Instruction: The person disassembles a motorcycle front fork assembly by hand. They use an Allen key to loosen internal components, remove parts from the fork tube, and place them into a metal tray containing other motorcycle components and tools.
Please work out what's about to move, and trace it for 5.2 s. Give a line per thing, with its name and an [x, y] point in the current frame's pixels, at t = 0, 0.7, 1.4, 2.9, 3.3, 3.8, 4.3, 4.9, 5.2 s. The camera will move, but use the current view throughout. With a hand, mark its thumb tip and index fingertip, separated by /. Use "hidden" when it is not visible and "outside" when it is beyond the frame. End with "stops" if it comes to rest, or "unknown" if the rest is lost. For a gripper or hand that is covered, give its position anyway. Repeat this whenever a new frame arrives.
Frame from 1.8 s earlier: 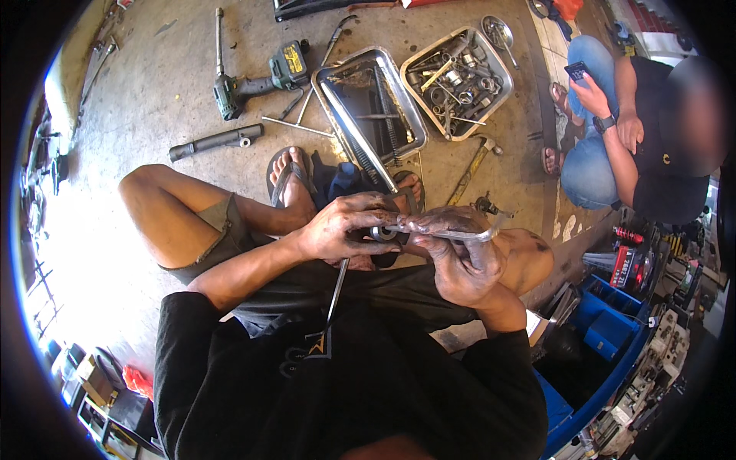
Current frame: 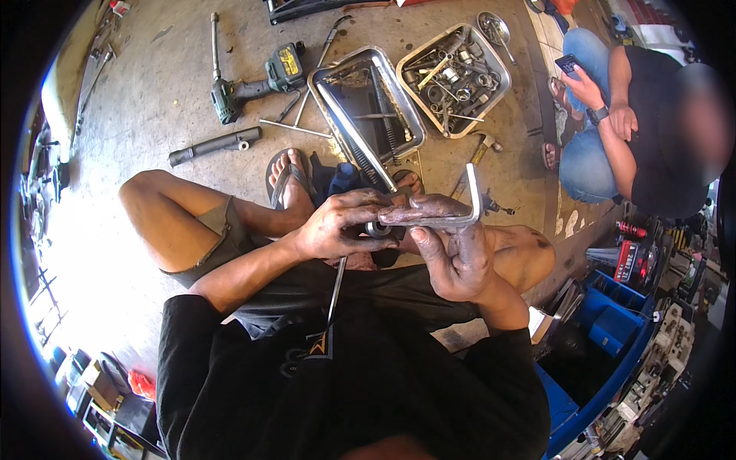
silver L-shaped Allen key: [445, 221] [430, 230] [431, 215] [420, 199] [411, 200] [409, 204] [424, 203] [434, 205] [428, 201]
black motorcycle fork tube: [376, 229] [375, 230] [366, 221] [360, 217] [361, 218] [364, 219] [370, 219] stops
left hand: [382, 247]/[392, 217] [382, 251]/[390, 220] [374, 242]/[382, 210] [370, 231]/[378, 198] [372, 235]/[382, 200] [375, 238]/[384, 200] stops
right hand: [410, 235]/[411, 214] [407, 231]/[405, 211] [404, 223]/[398, 207] [378, 220]/[389, 188] [385, 222]/[388, 194] [387, 219]/[389, 202] [398, 217]/[393, 195] [387, 214]/[390, 195] [392, 218]/[396, 202]

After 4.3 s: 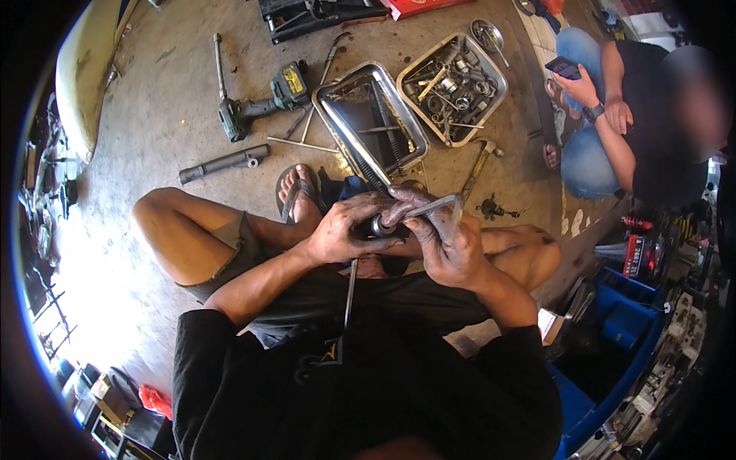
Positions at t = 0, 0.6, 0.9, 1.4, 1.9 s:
silver L-shaped Allen key: [432, 206] [442, 207] [436, 204] [436, 199] [459, 201]
right hand: [408, 221]/[403, 200] [398, 219]/[400, 200] [403, 223]/[406, 207] [400, 216]/[404, 202] [426, 208]/[429, 190]

